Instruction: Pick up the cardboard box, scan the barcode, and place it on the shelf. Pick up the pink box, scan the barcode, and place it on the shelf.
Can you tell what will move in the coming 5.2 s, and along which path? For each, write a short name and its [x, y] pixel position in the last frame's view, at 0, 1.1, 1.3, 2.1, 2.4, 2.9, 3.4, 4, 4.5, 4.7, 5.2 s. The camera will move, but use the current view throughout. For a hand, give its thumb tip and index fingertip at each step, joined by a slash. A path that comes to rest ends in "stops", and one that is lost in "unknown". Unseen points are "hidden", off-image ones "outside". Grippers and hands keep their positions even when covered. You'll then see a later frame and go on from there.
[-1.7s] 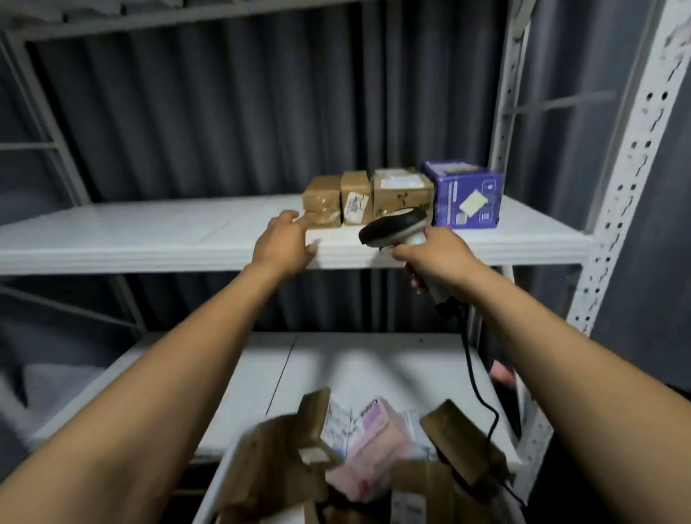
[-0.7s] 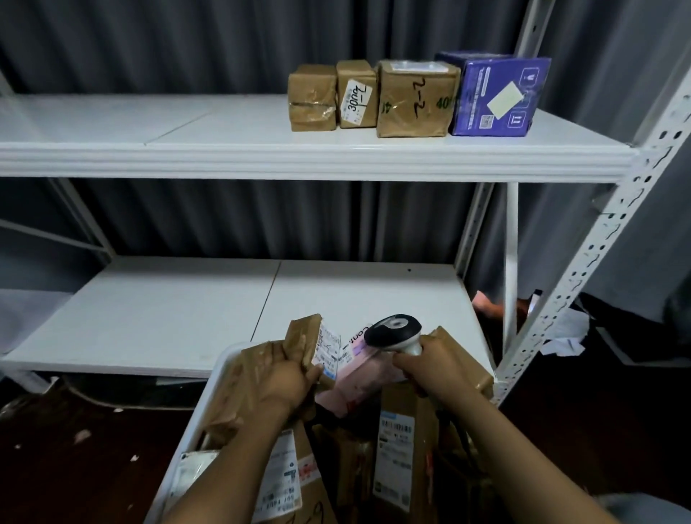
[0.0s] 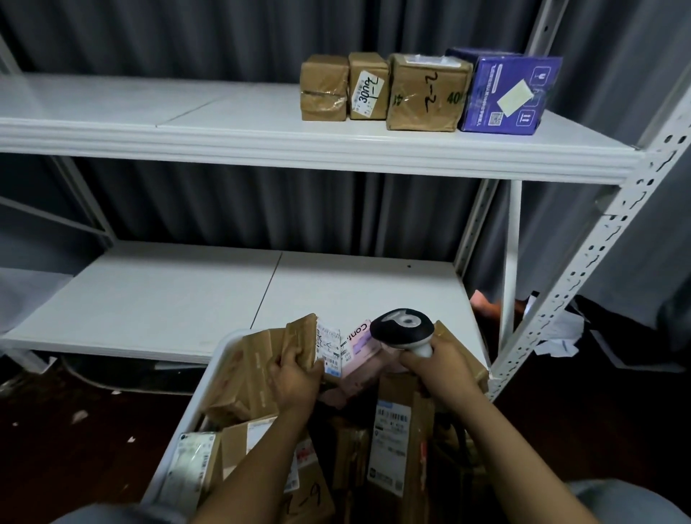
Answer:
handheld barcode scanner: [406, 333] [447, 346] [445, 351] [458, 371] [460, 373] [488, 246] [502, 121] [479, 106] [467, 109] [472, 111] [456, 277]
small cardboard box with white label: [313, 346] [389, 389] [387, 397] [336, 397] [345, 400] [356, 244] [368, 104] [352, 89] [358, 89] [355, 89] [346, 95]
left hand: [321, 362]/[303, 352] [371, 410]/[352, 352] [366, 419]/[354, 358] [313, 399]/[312, 362] [317, 400]/[317, 364] [319, 233]/[331, 244] [331, 73]/[345, 108] [335, 98]/[296, 63] [341, 87]/[322, 53] [342, 99]/[321, 60] [343, 290]/[340, 252]
right hand: [396, 353]/[405, 354] [428, 372]/[429, 363] [429, 375]/[431, 363] [452, 396]/[462, 397] [452, 400]/[465, 400] [464, 266]/[468, 274] [477, 143]/[481, 153] [460, 126]/[468, 132] [450, 127]/[456, 137] [454, 129]/[460, 137] [447, 300]/[454, 303]

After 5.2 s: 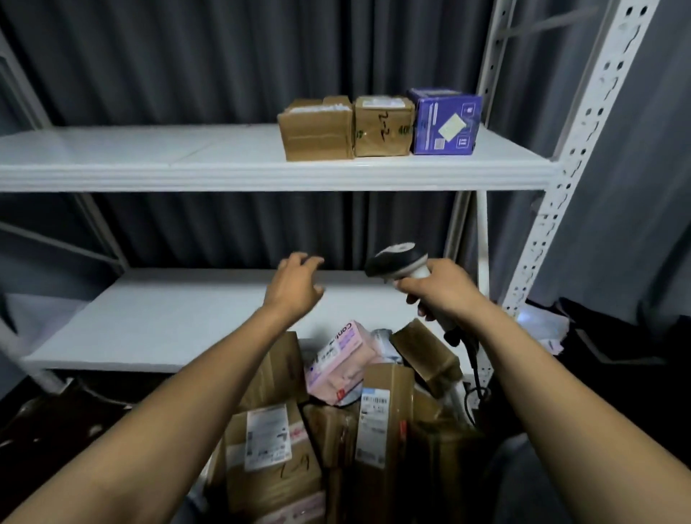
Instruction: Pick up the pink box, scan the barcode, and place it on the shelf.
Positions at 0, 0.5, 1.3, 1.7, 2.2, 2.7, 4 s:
handheld barcode scanner: [403, 265] [428, 330] [427, 328] [432, 333] [448, 317] [421, 327] [383, 261]
pink box: [342, 363] [358, 357] [352, 334] [367, 333] [371, 358] [334, 351] [281, 287]
left hand: [322, 286]/[318, 256] [361, 355]/[357, 321] [352, 324]/[318, 300] [351, 315]/[311, 317] [348, 360]/[333, 319] [311, 354]/[294, 330] [273, 299]/[241, 277]
right hand: [397, 283]/[403, 286] [425, 341]/[433, 346] [414, 343]/[424, 347] [417, 346]/[417, 342] [432, 329]/[435, 326] [409, 343]/[413, 351] [373, 281]/[381, 289]

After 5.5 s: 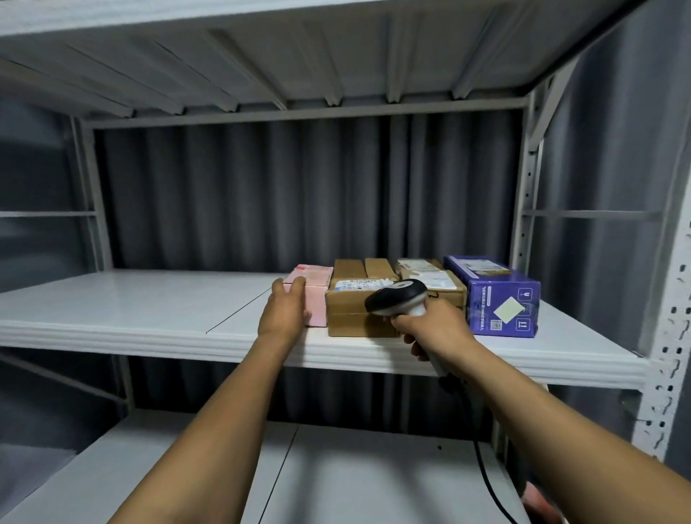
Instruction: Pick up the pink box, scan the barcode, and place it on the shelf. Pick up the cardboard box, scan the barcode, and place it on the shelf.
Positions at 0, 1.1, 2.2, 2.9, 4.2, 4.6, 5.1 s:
handheld barcode scanner: [403, 301] outside outside outside outside [387, 378] [350, 302]
cardboard box with red-and-white tape marked 6-2: hidden outside outside outside outside [215, 431] [220, 319]
left hand: [303, 311]/[300, 280] outside outside outside outside [200, 388]/[218, 395] [193, 278]/[208, 289]
right hand: [396, 319]/[400, 324] outside outside outside outside [366, 404]/[372, 413] [340, 325]/[341, 329]

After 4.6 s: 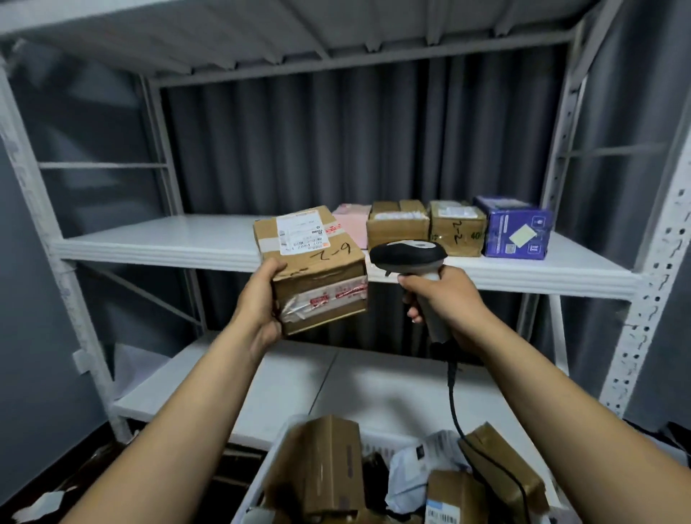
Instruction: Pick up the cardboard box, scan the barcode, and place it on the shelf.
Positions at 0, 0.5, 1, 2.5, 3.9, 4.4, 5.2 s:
handheld barcode scanner: [413, 261] [388, 218] [392, 212] [392, 367] [446, 403] [469, 421] [477, 431]
cardboard box with red-and-white tape marked 6-2: [313, 268] [301, 238] [303, 235] [305, 215] stops
flat cardboard box marked 4-3: [333, 465] [333, 465] [333, 465] [333, 465] [368, 423] [391, 424] [397, 439]
left hand: [291, 265]/[303, 269] [273, 202]/[282, 212] [289, 237]/[296, 203] [320, 402]/[322, 367] [358, 460]/[325, 397] [383, 459]/[352, 398] [371, 448]/[361, 429]
right hand: [399, 278]/[403, 284] [380, 235]/[381, 237] [387, 225]/[393, 230] [392, 385]/[402, 392] [432, 418]/[434, 426] [451, 429]/[454, 433] [460, 434]/[464, 438]

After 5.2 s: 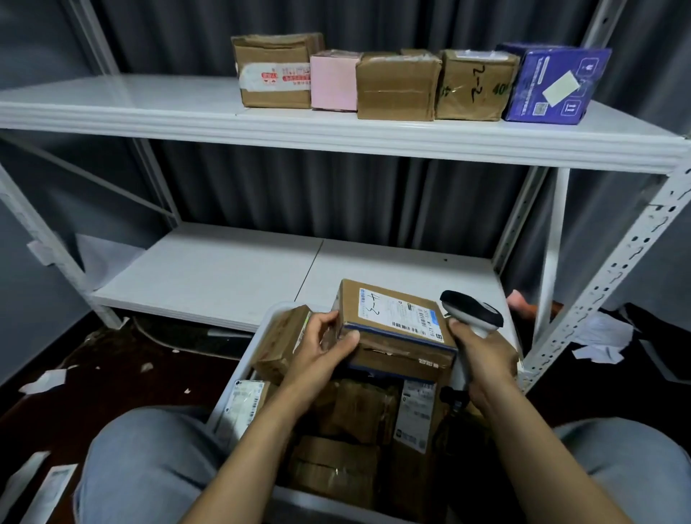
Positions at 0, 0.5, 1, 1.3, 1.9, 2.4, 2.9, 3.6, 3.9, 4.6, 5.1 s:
handheld barcode scanner: [471, 316] [442, 303] [436, 311] [444, 309] [441, 280] [431, 120] [434, 69] [428, 51] [428, 56] [435, 128] [455, 304]
flat cardboard box marked 4-3: [394, 328] [373, 324] [321, 307] [325, 305] [323, 278] [277, 124] [307, 90] [326, 84] [334, 81] [323, 85] [323, 85]
left hand: [357, 333]/[347, 315] [353, 342]/[316, 298] [310, 338]/[266, 284] [316, 338]/[269, 284] [304, 304]/[257, 268] [258, 110]/[212, 127] [307, 53]/[269, 91] [320, 72]/[308, 51] [320, 81]/[319, 53] [327, 146]/[324, 114] [374, 344]/[371, 318]
right hand: [452, 319]/[456, 322] [426, 315]/[429, 318] [429, 328]/[440, 343] [436, 326]/[444, 341] [430, 299]/[436, 313] [411, 145]/[419, 158] [418, 93]/[424, 104] [420, 75]/[426, 84] [421, 77]/[426, 87] [425, 153]/[436, 160] [450, 323]/[460, 323]

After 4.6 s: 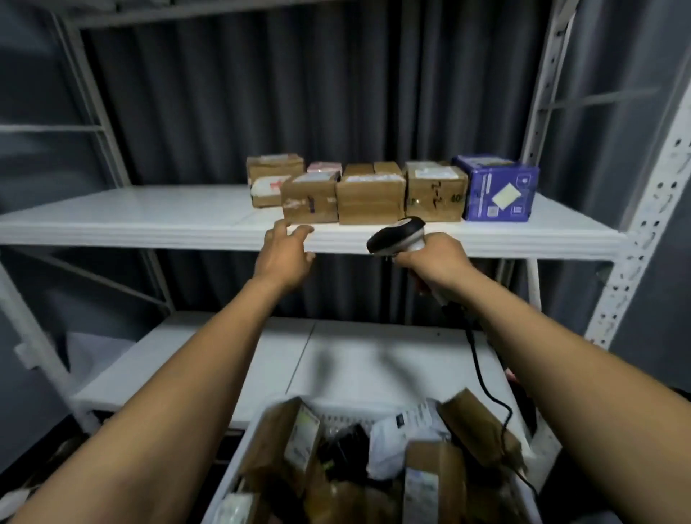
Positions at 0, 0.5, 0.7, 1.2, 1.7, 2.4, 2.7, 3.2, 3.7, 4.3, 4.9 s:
handheld barcode scanner: [402, 239] [443, 396] [471, 434] [506, 457] [482, 428] [464, 406] [458, 403] [448, 394] [415, 343] [313, 193] [313, 182]
long cardboard box marked 4-1: [433, 484] [433, 484] [433, 484] outside [464, 465] [381, 468] [350, 467] [349, 480] [313, 439] [197, 213] [217, 189]
left hand: [311, 252]/[308, 226] [368, 443]/[363, 411] [411, 472]/[399, 437] [461, 494]/[409, 433] [415, 413]/[396, 405] [370, 448]/[327, 387] [353, 446]/[302, 393] [358, 453]/[310, 393] [324, 402]/[298, 370] [188, 198]/[195, 205] [220, 156]/[219, 163]
right hand: [396, 258]/[406, 264] [439, 418]/[450, 417] [466, 452]/[480, 455] [504, 477]/[514, 473] [468, 447]/[467, 436] [450, 419]/[457, 439] [443, 420]/[455, 445] [432, 409]/[447, 435] [402, 363]/[411, 377] [303, 210]/[314, 219] [309, 200]/[315, 204]

